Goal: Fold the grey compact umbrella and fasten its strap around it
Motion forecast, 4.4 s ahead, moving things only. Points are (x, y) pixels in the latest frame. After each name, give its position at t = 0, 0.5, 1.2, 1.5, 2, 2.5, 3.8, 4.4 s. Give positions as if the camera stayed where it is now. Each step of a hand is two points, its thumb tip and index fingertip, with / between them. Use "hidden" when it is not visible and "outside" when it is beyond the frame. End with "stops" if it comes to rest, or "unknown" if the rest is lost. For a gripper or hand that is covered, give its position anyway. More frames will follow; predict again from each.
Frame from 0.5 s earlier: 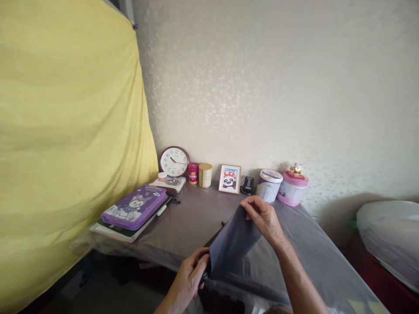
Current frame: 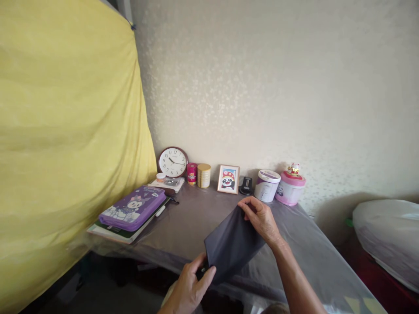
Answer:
grey compact umbrella: (232, 244) (229, 249) (214, 217) (212, 213) (211, 214) (209, 213) (236, 254) (219, 229)
left hand: (216, 269)/(216, 259) (210, 257)/(209, 249) (185, 224)/(191, 219) (181, 220)/(188, 215) (178, 219)/(184, 214) (181, 221)/(186, 217) (210, 269)/(212, 266) (192, 236)/(195, 228)
right hand: (241, 203)/(240, 206) (229, 223)/(225, 224) (244, 222)/(243, 220) (237, 221)/(236, 219) (245, 218)/(245, 217) (247, 218)/(241, 212) (247, 200)/(249, 191) (264, 204)/(261, 206)

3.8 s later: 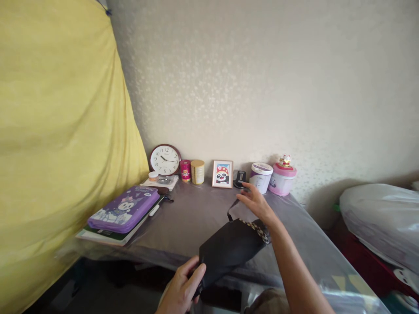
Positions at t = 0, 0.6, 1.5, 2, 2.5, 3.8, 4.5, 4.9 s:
grey compact umbrella: (230, 247) (213, 224) (206, 210) (213, 223) (222, 234) (205, 202) (202, 207) (207, 215)
left hand: (206, 263)/(208, 260) (185, 233)/(190, 224) (174, 217)/(180, 213) (192, 234)/(194, 228) unknown
right hand: (240, 193)/(242, 184) (257, 196)/(255, 198) (245, 214)/(241, 206) (241, 202)/(237, 201) (234, 204)/(232, 206) (230, 211)/(229, 211) (239, 206)/(238, 203) (240, 203)/(237, 202)

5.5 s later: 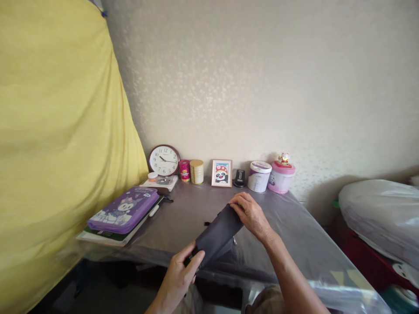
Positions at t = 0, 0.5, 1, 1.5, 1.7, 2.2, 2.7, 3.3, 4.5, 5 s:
grey compact umbrella: (219, 233) (212, 218) (210, 203) (203, 207) (205, 210) (217, 227) (215, 223) (210, 205) (213, 225) (205, 229)
left hand: (204, 251)/(204, 245) (191, 231)/(186, 218) (187, 218)/(185, 206) (180, 217)/(181, 209) (183, 219)/(183, 212) (198, 237)/(196, 223) (196, 233)/(192, 221) (188, 220)/(186, 209) (204, 240)/(195, 224) (190, 239)/(188, 230)
right hand: (232, 204)/(229, 206) (248, 207)/(249, 207) (230, 212)/(232, 215) (241, 207)/(238, 203) (240, 206)/(236, 198) (234, 201)/(231, 202) (255, 195)/(256, 197) (230, 211)/(231, 212) (231, 201)/(230, 200) (223, 233)/(206, 218)

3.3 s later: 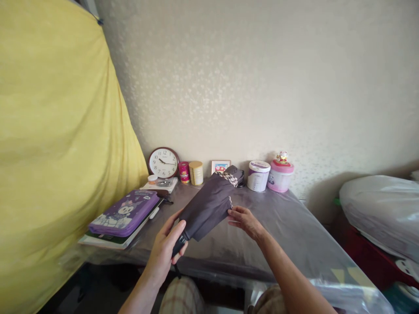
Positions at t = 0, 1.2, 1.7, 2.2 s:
grey compact umbrella: (208, 206) (211, 225) (203, 230) (211, 248)
left hand: (185, 221)/(184, 211) (202, 241)/(194, 225) (189, 240)/(187, 231) (191, 263)/(189, 235)
right hand: (228, 211)/(229, 212) (228, 201)/(228, 201) (221, 233)/(204, 219) (226, 246)/(215, 238)

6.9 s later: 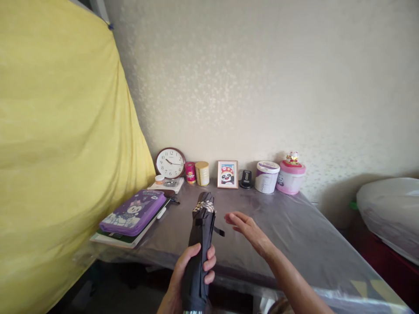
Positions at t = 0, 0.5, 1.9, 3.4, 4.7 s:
grey compact umbrella: (199, 249) (200, 248) (217, 234) (236, 231) (232, 237)
left hand: (203, 244)/(209, 257) (201, 243)/(208, 257) (225, 232)/(219, 218) (243, 243)/(231, 217) (230, 247)/(242, 275)
right hand: (231, 214)/(226, 217) (226, 230)/(227, 231) (234, 212)/(240, 222) (234, 217)/(237, 211) (241, 214)/(240, 212)

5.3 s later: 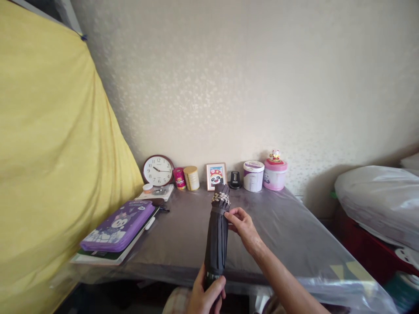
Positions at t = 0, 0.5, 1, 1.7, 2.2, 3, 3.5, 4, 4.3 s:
grey compact umbrella: (217, 233) (214, 234) (211, 235) (208, 235) (213, 236) (214, 214) (215, 214) (211, 198) (218, 209)
left hand: (225, 272)/(223, 272) (219, 272)/(213, 261) (213, 271)/(203, 257) unknown
right hand: (226, 213)/(230, 216) (223, 216)/(228, 216) (220, 220)/(227, 218) (222, 217)/(226, 222) (230, 209)/(233, 211) (247, 210)/(248, 208) (253, 210)/(253, 207) stops

